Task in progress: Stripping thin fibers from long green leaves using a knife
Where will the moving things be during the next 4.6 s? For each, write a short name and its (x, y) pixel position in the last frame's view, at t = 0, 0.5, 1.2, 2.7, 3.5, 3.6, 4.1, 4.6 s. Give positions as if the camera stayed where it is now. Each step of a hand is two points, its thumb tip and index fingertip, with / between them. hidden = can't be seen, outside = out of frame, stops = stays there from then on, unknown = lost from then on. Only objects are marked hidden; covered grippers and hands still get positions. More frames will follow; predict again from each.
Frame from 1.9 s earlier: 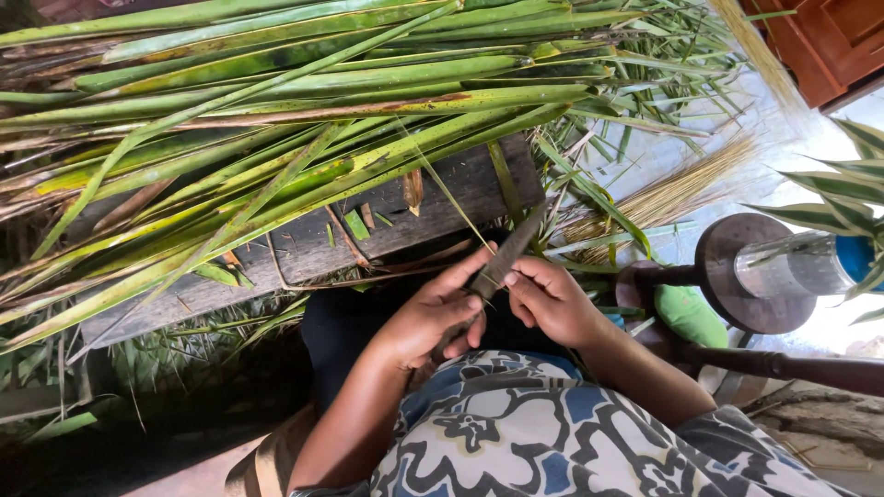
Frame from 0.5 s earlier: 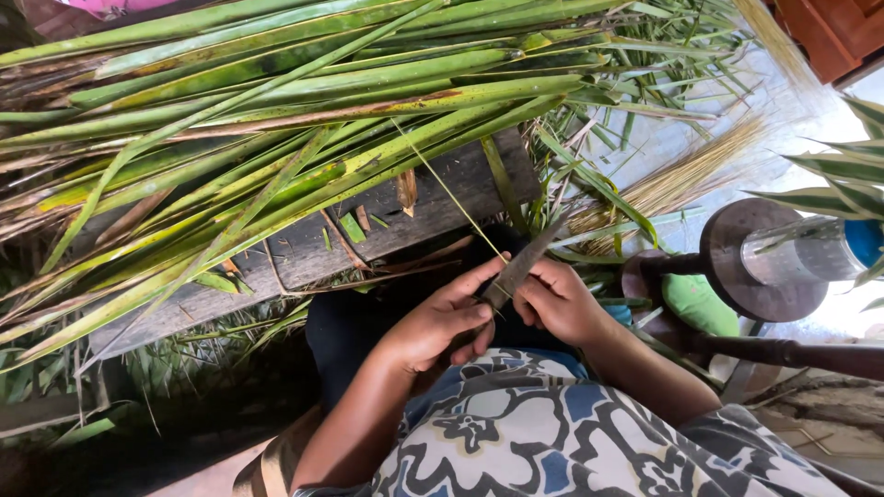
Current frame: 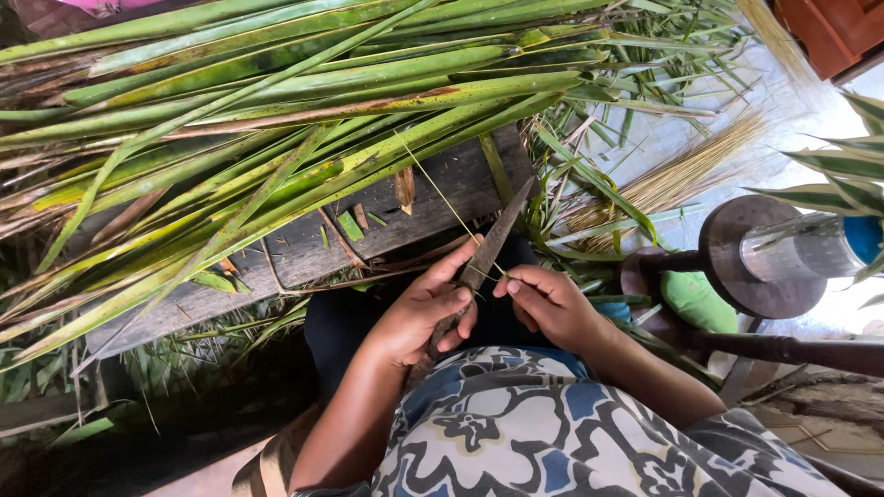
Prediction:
long pointed knife: (477, 271) (484, 274) (499, 265) (489, 263) (500, 279) (498, 279) (460, 257) (485, 271)
thin yellow-green leaf rib: (447, 204) (430, 192) (428, 172) (422, 203) (409, 192) (410, 190) (418, 204) (425, 197)
left hand: (469, 295)/(479, 240) (474, 300)/(484, 244) (482, 295)/(486, 240) (476, 296)/(475, 241) (488, 307)/(493, 255) (488, 306)/(494, 254) (456, 280)/(453, 232) (477, 298)/(479, 246)
right hand: (511, 284)/(499, 298) (515, 272)/(504, 289) (513, 270)/(511, 299) (507, 280)/(498, 274) (510, 274)/(506, 291) (511, 274)/(506, 293) (505, 282)/(494, 280) (508, 282)/(499, 281)

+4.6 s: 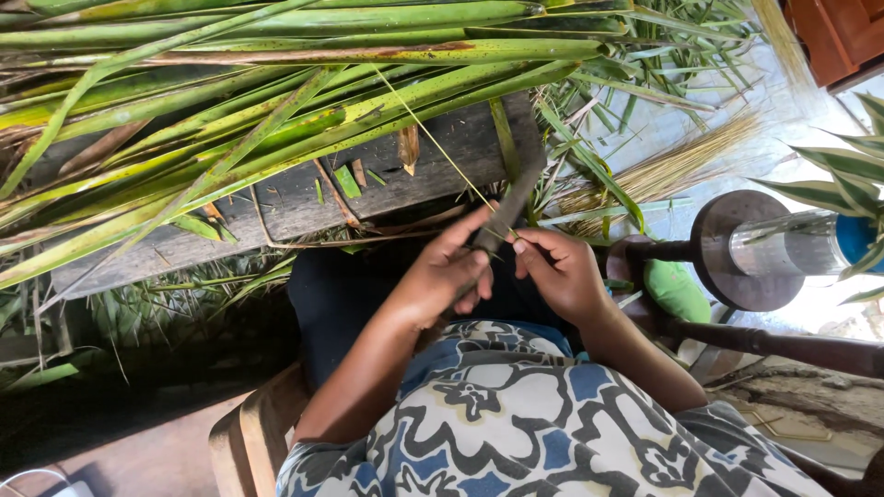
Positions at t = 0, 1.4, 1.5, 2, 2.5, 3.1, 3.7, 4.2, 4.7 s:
long pointed knife: (495, 232) (471, 227) (471, 231) (409, 194) (489, 241) (500, 240) (506, 244) (500, 245) (487, 241)
thin yellow-green leaf rib: (439, 148) (440, 155) (439, 150) (448, 185) (449, 167) (459, 128) (454, 138) (451, 141) (445, 141)
left hand: (483, 259)/(490, 206) (464, 252)/(468, 192) (466, 254)/(470, 191) (408, 222)/(397, 160) (477, 265)/(489, 207) (487, 267)/(498, 207) (493, 269)/(508, 215) (487, 272)/(501, 218) (479, 263)/(490, 208)
right hand: (517, 245)/(508, 244) (519, 251)/(505, 247) (519, 252)/(507, 248) (538, 255)/(528, 252) (533, 259)/(520, 256) (520, 233)/(511, 229) (519, 232)/(513, 247) (518, 239)/(509, 248) (518, 244)/(512, 248)

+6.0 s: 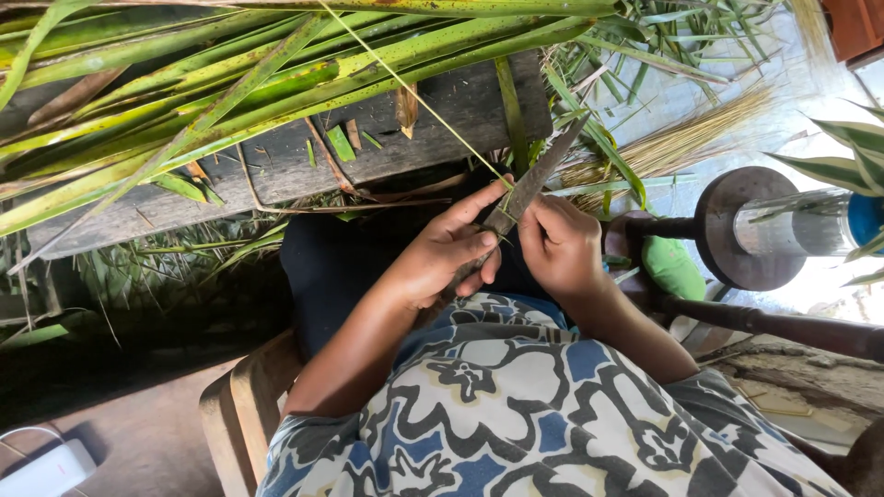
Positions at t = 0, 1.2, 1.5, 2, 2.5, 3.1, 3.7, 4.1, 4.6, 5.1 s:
long pointed knife: (507, 213) (500, 204) (488, 202) (479, 196) (458, 198) (463, 214) (437, 184) (464, 212) (468, 211) (473, 211)
thin yellow-green leaf rib: (420, 99) (444, 87) (437, 89) (421, 92) (403, 106) (400, 109) (406, 108) (406, 109) (408, 108) (370, 108)
left hand: (492, 240)/(504, 181) (490, 232)/(497, 170) (476, 229)/(485, 172) (466, 225)/(469, 168) (450, 224)/(458, 168) (451, 239)/(462, 184) (432, 208)/(430, 152) (451, 237)/(461, 182) (454, 238)/(466, 181) (459, 237)/(470, 182)
right hand: (529, 205)/(517, 202) (509, 199)/(495, 201) (501, 196)/(489, 205) (494, 200)/(482, 205) (485, 215)/(469, 207) (483, 201)/(473, 218) (481, 205)/(472, 200) (479, 204)/(469, 217) (484, 203)/(470, 206) (495, 194)/(483, 181)

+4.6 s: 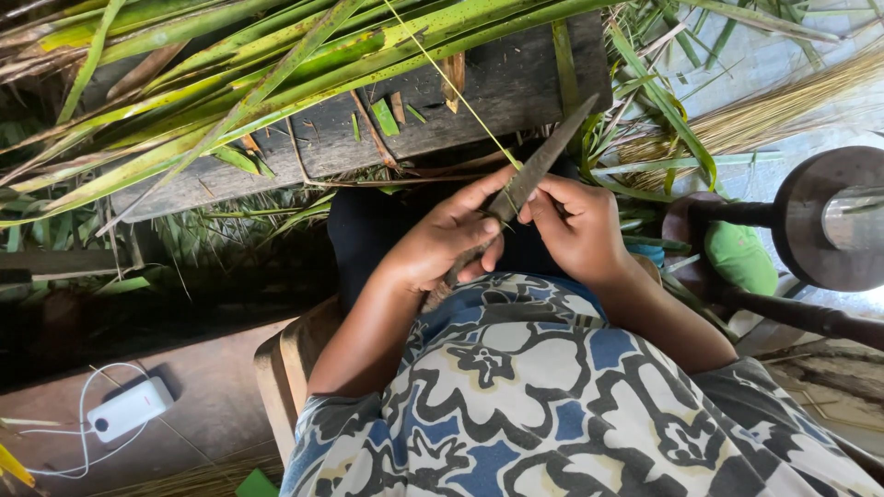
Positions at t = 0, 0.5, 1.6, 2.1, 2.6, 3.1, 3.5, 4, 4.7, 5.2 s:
long pointed knife: (511, 199) (517, 199) (513, 192) (512, 191) (516, 199) (516, 202) (523, 205) (515, 199) (516, 207) (520, 221)
thin yellow-green leaf rib: (453, 87) (413, 89) (444, 87) (456, 82) (454, 92) (462, 95) (424, 98) (435, 99) (448, 101) (453, 109)
left hand: (495, 226)/(511, 166) (500, 226)/(515, 167) (504, 218)/(511, 160) (502, 218)/(511, 158) (507, 226)/(515, 159) (504, 224)/(518, 163) (507, 232)/(521, 169) (507, 225)/(511, 165) (505, 233)/(509, 169) (501, 247)/(521, 191)
right hand: (529, 190)/(514, 193) (542, 182)/(529, 167) (534, 183)/(525, 181) (531, 187)/(523, 182) (533, 190)/(520, 187) (528, 189)/(516, 185) (542, 185)/(529, 184) (536, 192)/(527, 183) (522, 195)/(514, 214) (542, 212)/(529, 221)

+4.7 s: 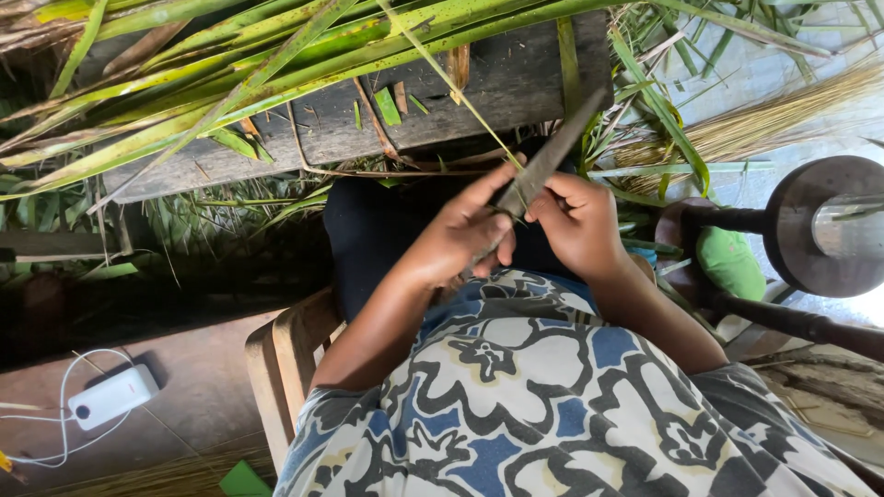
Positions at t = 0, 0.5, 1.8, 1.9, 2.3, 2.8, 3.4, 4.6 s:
long pointed knife: (518, 197) (522, 211) (510, 205) (512, 205) (517, 208) (481, 173) (504, 196) (510, 195)
thin yellow-green leaf rib: (454, 88) (459, 97) (466, 94) (463, 94) (457, 100) (458, 107) (462, 97) (469, 97)
left hand: (507, 223)/(513, 159) (503, 236)/(524, 181) (495, 229)/(511, 171) (496, 230)/(514, 173) (497, 235)/(519, 176) (471, 204)/(480, 139) (489, 223)/(504, 159) (499, 219)/(512, 162)
right hand: (525, 186)/(516, 205) (543, 203)/(530, 212) (534, 198)/(527, 205) (534, 198)/(532, 207) (530, 204)/(530, 215) (534, 210)/(512, 199) (537, 200)/(524, 198) (535, 177)/(528, 210)

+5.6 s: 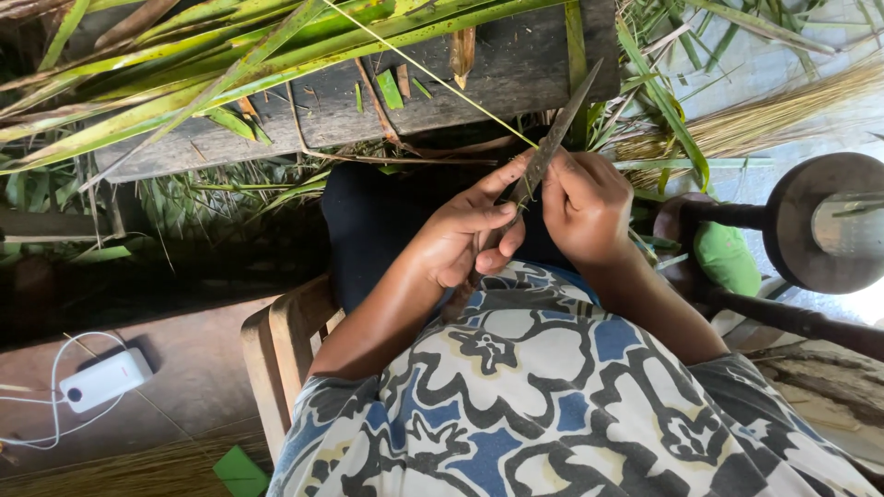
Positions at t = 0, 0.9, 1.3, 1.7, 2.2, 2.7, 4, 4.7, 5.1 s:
long pointed knife: (526, 185) (498, 162) (501, 165) (462, 145) (500, 167) (513, 179) (510, 188) (504, 170) (508, 177)
thin yellow-green leaf rib: (432, 75) (458, 80) (451, 78) (438, 84) (451, 88) (454, 83) (428, 86) (456, 87) (476, 85)
left hand: (514, 210)/(528, 153) (490, 190)/(496, 128) (496, 189)/(498, 130) (462, 166)/(452, 105) (491, 191)/(500, 130) (502, 207)/(515, 146) (493, 215)/(511, 158) (494, 190)/(499, 143) (499, 200)/(505, 143)
right hand: (556, 161)/(548, 145) (539, 169)/(526, 162) (531, 169)/(523, 159) (533, 176)/(524, 165) (541, 178)/(524, 173) (531, 171)/(519, 176) (520, 171)/(524, 196) (528, 165)/(519, 161) (537, 162)/(523, 176)

